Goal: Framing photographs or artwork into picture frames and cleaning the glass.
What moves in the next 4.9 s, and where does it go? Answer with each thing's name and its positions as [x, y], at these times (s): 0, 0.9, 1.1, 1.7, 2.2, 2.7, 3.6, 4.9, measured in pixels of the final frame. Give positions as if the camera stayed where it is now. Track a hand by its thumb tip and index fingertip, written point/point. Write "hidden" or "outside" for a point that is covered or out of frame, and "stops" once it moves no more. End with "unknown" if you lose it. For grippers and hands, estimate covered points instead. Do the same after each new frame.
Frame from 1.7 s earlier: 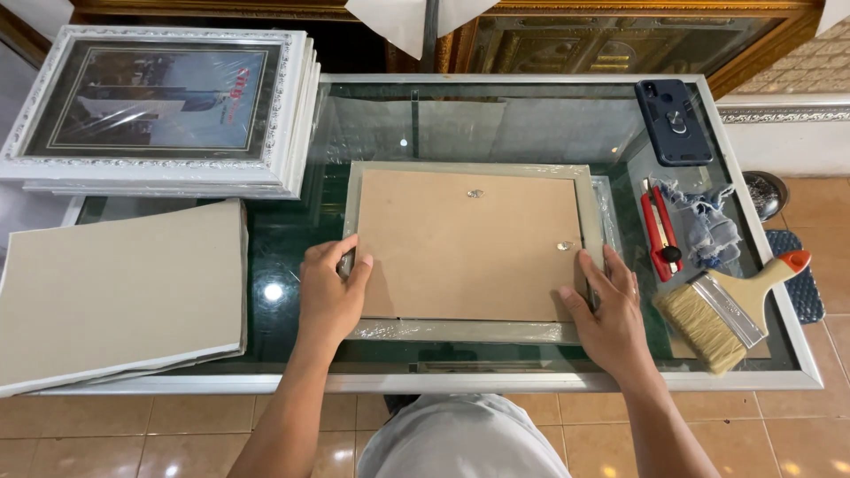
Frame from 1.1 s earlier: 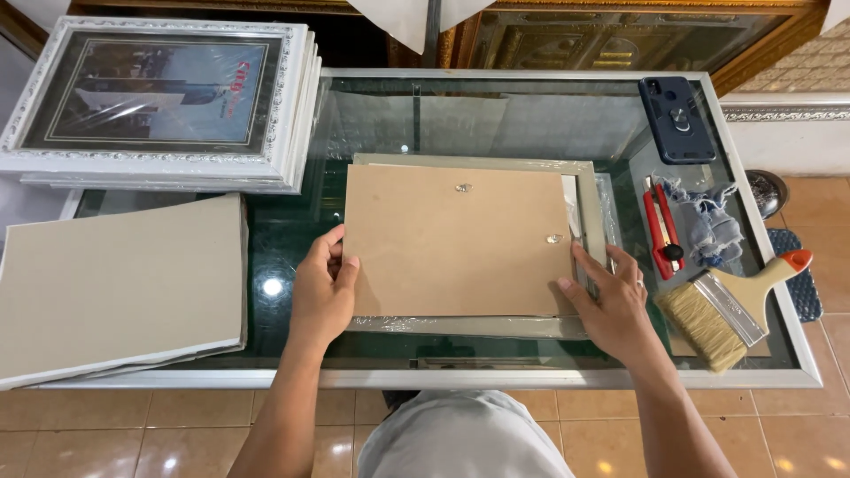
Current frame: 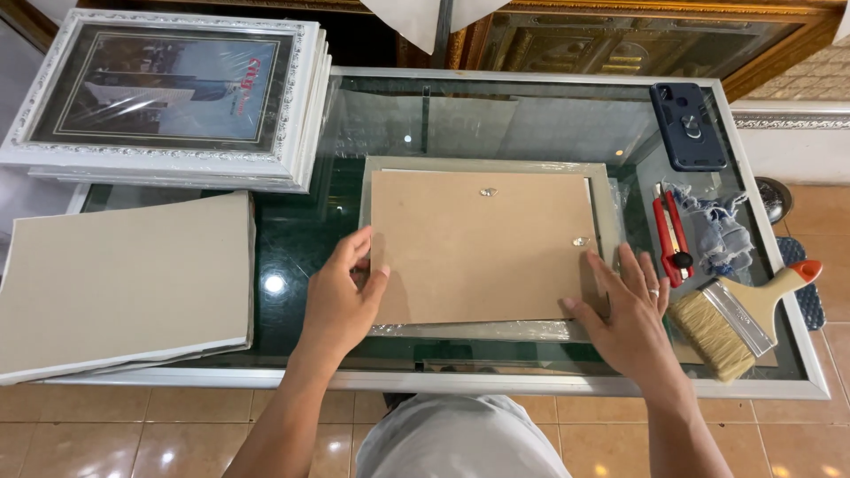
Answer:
brown backing board: [481, 247] [505, 204] [513, 203] [515, 202] [506, 204] [496, 224] [494, 242] [490, 245]
left hand: [385, 268]/[365, 227] [382, 267]/[385, 237] [381, 266]/[381, 235] [385, 269]/[381, 244] [386, 259]/[380, 234] [395, 282]/[388, 236] [399, 308]/[361, 245] [397, 304]/[386, 282]
right hand: [567, 305]/[590, 256] [548, 281]/[554, 245] [561, 279]/[561, 244] [564, 283]/[563, 248] [564, 287]/[559, 248] [545, 295]/[525, 249] [548, 321]/[595, 272] [583, 316]/[594, 295]

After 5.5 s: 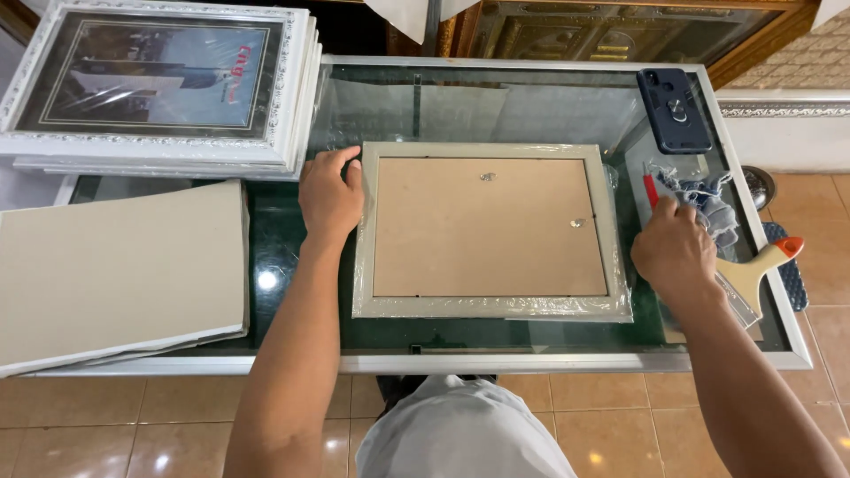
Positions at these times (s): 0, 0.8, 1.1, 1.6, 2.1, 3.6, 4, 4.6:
red utility knife: [653, 199] [400, 170] [391, 163] [389, 297] [431, 205] [605, 169] [608, 206] [590, 284]
left hand: [357, 164]/[356, 150] [366, 168]/[364, 147] [365, 165]/[363, 140] [366, 163]/[365, 140] [368, 164]/[365, 143] [374, 162]/[365, 138] stops
right hand: [653, 229]/[669, 205] [418, 179]/[406, 158] [413, 174]/[401, 167] [421, 317]/[406, 290] [456, 221]/[445, 200] [638, 189]/[614, 158] [627, 224]/[622, 210] [623, 307]/[605, 276]

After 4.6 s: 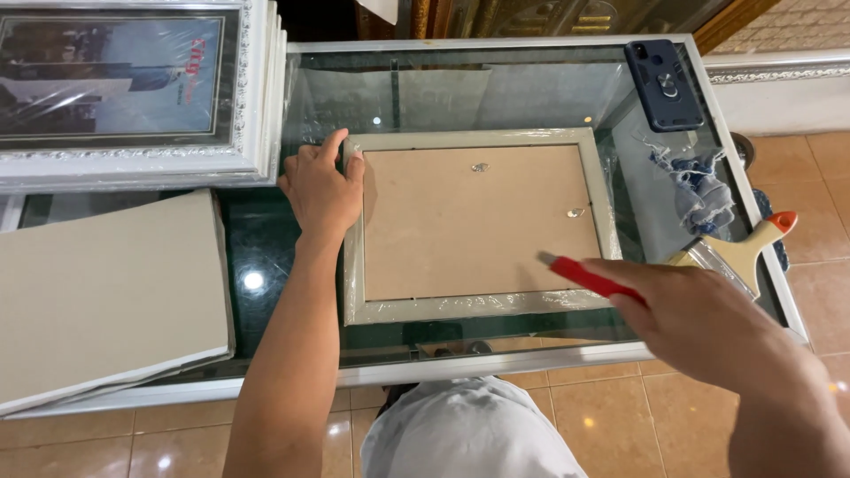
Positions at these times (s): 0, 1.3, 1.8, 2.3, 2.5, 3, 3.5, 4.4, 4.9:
red utility knife: [591, 279] [616, 220] [381, 169] [389, 317] [404, 263] [375, 164] [613, 153] [411, 291] [665, 272]
right hand: [624, 298]/[602, 266] [640, 229]/[614, 198] [401, 176]/[388, 157] [425, 335]/[405, 302] [434, 277]/[407, 240] [429, 181]/[387, 160] [664, 162]/[620, 157] [452, 291]/[416, 279] [708, 272]/[670, 271]

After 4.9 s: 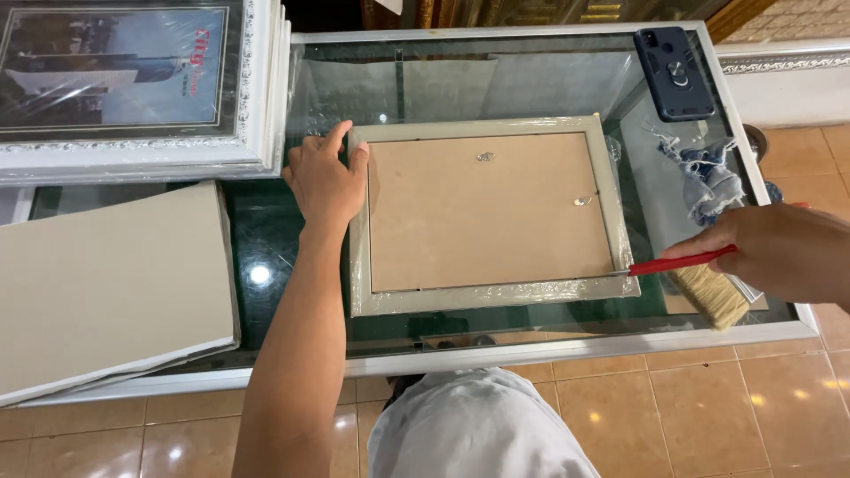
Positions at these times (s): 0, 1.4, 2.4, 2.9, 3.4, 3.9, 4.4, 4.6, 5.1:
red utility knife: [677, 262] [674, 179] [633, 172] stops
left hand: [364, 150]/[349, 126] [370, 157]/[342, 124] [411, 154]/[404, 153] [410, 146]/[402, 150] [407, 141]/[402, 142] [361, 218]/[351, 224] [364, 214]/[348, 223] [364, 213]/[347, 222] [374, 271]/[369, 270]
right hand: [722, 262]/[682, 261] [688, 202]/[680, 165] [536, 145]/[536, 138] [530, 145]/[534, 141] [541, 143]/[543, 140] [591, 204]/[605, 210] [587, 198]/[601, 200] [587, 198]/[601, 200] [574, 259]/[576, 256]

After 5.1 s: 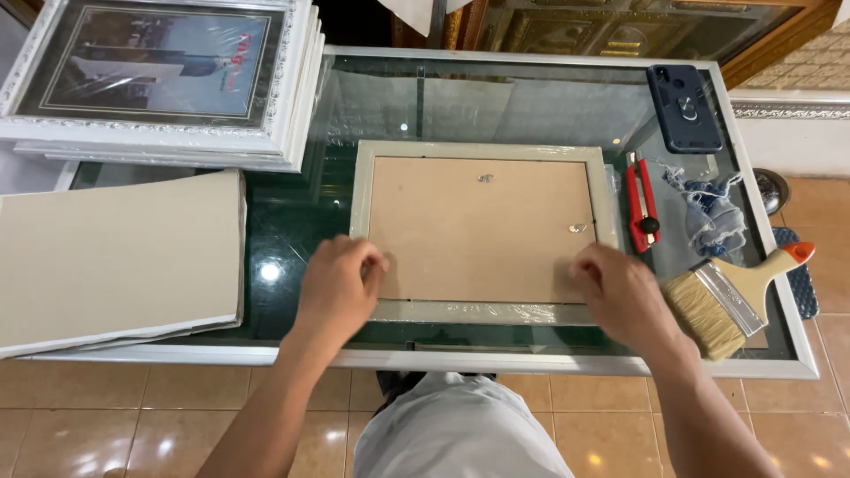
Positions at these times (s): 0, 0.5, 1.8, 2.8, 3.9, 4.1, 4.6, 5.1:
brown backing board: [483, 230] [483, 230] [506, 212] [475, 238] stops
beige picture frame with print: [483, 231] [483, 231] [503, 215] [475, 241] stops
left hand: [381, 265]/[376, 263] [406, 304]/[408, 295] [466, 121]/[465, 123] [458, 348]/[470, 328] [368, 223]/[357, 223] [373, 226]/[355, 232] [411, 164]/[405, 162] [407, 154]/[403, 156]
right hand: [579, 274]/[581, 271] [575, 306]/[574, 304] [606, 318]/[565, 294] [465, 157]/[459, 148] [594, 222]/[608, 224] [596, 232]/[613, 236] [552, 170]/[557, 160] [549, 166]/[550, 163]

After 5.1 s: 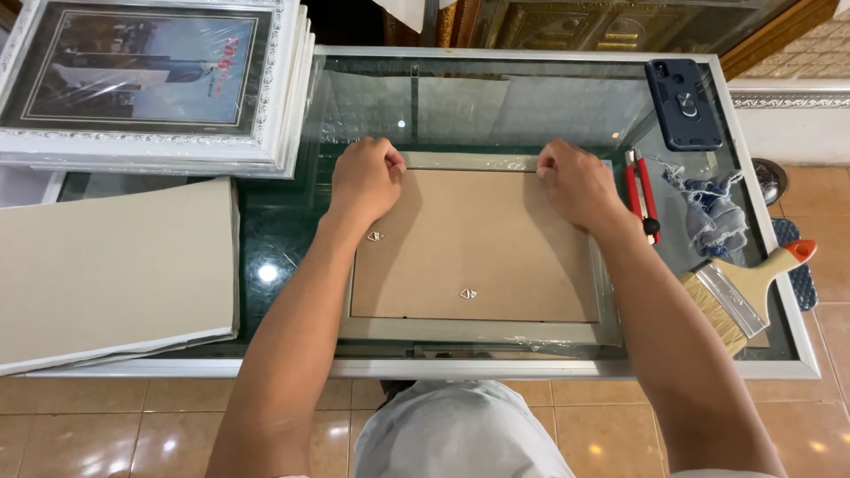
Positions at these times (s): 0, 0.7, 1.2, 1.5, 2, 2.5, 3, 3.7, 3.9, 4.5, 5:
brown backing board: [474, 243] [474, 243] [474, 243] [473, 241] [467, 234] [472, 208] [579, 91] [460, 96] [465, 95] stops
clear plastic wrap sheet: hidden hidden hidden hidden hidden hidden [468, 247] [468, 247] [468, 247] [512, 198] [488, 93]
left hand: [401, 158]/[397, 161] [414, 318]/[412, 314] [398, 279]/[391, 272] [380, 232]/[367, 239] [374, 227]/[364, 234] [361, 186]/[360, 167] [491, 343]/[484, 273] [489, 356]/[484, 296] [488, 356]/[484, 296] [381, 274]/[357, 233] [382, 225]/[376, 194]
right hand: [546, 167]/[547, 163] [551, 318]/[550, 306] [551, 318]/[554, 314] [556, 308]/[572, 279] [510, 326]/[540, 269] [559, 309]/[552, 248] [657, 198]/[653, 170] [502, 154]/[506, 109] [503, 151]/[511, 121] [576, 160]/[572, 166] [582, 165]/[584, 156]

